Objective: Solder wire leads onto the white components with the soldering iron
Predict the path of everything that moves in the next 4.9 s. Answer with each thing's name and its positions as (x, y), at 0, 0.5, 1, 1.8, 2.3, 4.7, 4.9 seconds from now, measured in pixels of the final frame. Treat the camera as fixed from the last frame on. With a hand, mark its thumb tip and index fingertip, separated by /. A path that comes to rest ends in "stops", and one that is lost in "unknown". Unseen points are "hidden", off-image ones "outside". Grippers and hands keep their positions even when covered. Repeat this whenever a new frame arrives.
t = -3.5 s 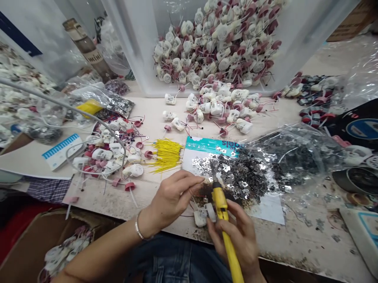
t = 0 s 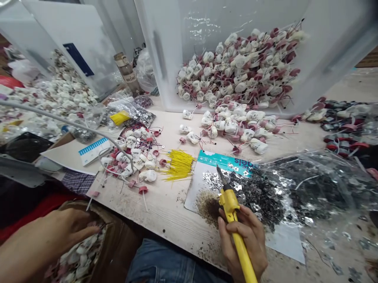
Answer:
yellow soldering iron: (234, 222) (239, 222) (270, 240) (230, 223) (243, 233) (274, 265) (240, 237)
white component with wire leads: (193, 138) (194, 138) (204, 172) (212, 207) (221, 212) (224, 214) (225, 214)
right hand: (221, 220)/(224, 228) (230, 228)/(232, 242) (250, 239)/(258, 258) (220, 215)/(219, 218) (225, 226)/(231, 233) (255, 263)/(256, 264) (235, 229)/(231, 233)

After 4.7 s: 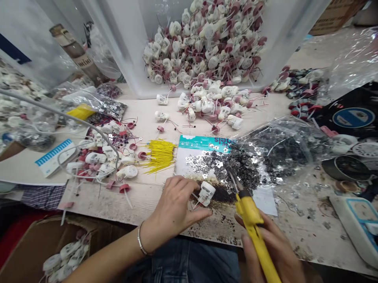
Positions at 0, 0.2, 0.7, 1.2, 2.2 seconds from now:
yellow soldering iron: (253, 226) (224, 210) (239, 214) (247, 217) (241, 230)
white component with wire leads: (206, 193) (206, 193) (204, 197) (204, 202) (204, 203)
left hand: (209, 213)/(201, 193) (201, 208)/(203, 197) (202, 178)/(202, 181) (208, 184)/(207, 186) (200, 185)/(199, 192)
right hand: (238, 229)/(238, 230) (219, 205)/(215, 209) (227, 209)/(231, 222) (234, 214)/(240, 224) (245, 245)/(243, 228)

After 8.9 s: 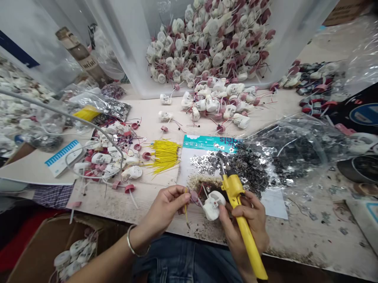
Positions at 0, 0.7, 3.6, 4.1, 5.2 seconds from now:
yellow soldering iron: (240, 212) (233, 216) (219, 205) (224, 208) (234, 214)
white component with wire leads: (165, 116) (165, 116) (165, 116) (165, 115) (207, 199)
left hand: (194, 195)/(192, 202) (205, 208)/(210, 210) (105, 232)/(107, 222) (169, 122)/(168, 111) (191, 222)/(190, 226)
right hand: (221, 204)/(230, 214) (216, 208)/(222, 216) (211, 207)/(214, 220) (217, 220)/(222, 233) (220, 205)/(221, 213)

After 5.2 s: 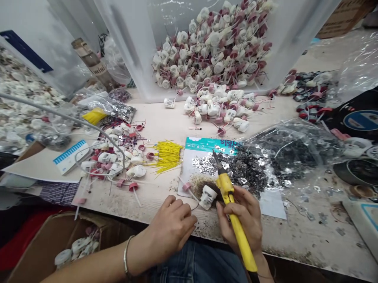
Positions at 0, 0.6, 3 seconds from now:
yellow soldering iron: (233, 211) (222, 220) (252, 222)
left hand: (192, 220)/(191, 223) (195, 200)/(193, 201) (190, 195)/(194, 195)
right hand: (219, 203)/(221, 210) (208, 218)/(213, 229) (238, 224)/(237, 223)

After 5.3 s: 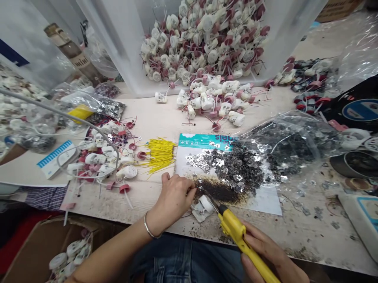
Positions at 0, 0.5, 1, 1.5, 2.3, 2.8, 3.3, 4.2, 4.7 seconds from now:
yellow soldering iron: hidden (237, 239) (230, 234) (244, 224) (242, 214) (205, 164) (235, 200) (243, 226) (234, 225)
short yellow wire lead: hidden hidden hidden hidden hidden (191, 163) (191, 168) (192, 177) (188, 181)
left hand: (194, 189)/(192, 196) (194, 188)/(193, 196) (194, 188)/(193, 195) (194, 188)/(194, 194) (167, 161)/(169, 163) (188, 165)/(191, 164) (203, 167)/(203, 173) (190, 172)/(193, 177) (185, 180)/(184, 184)

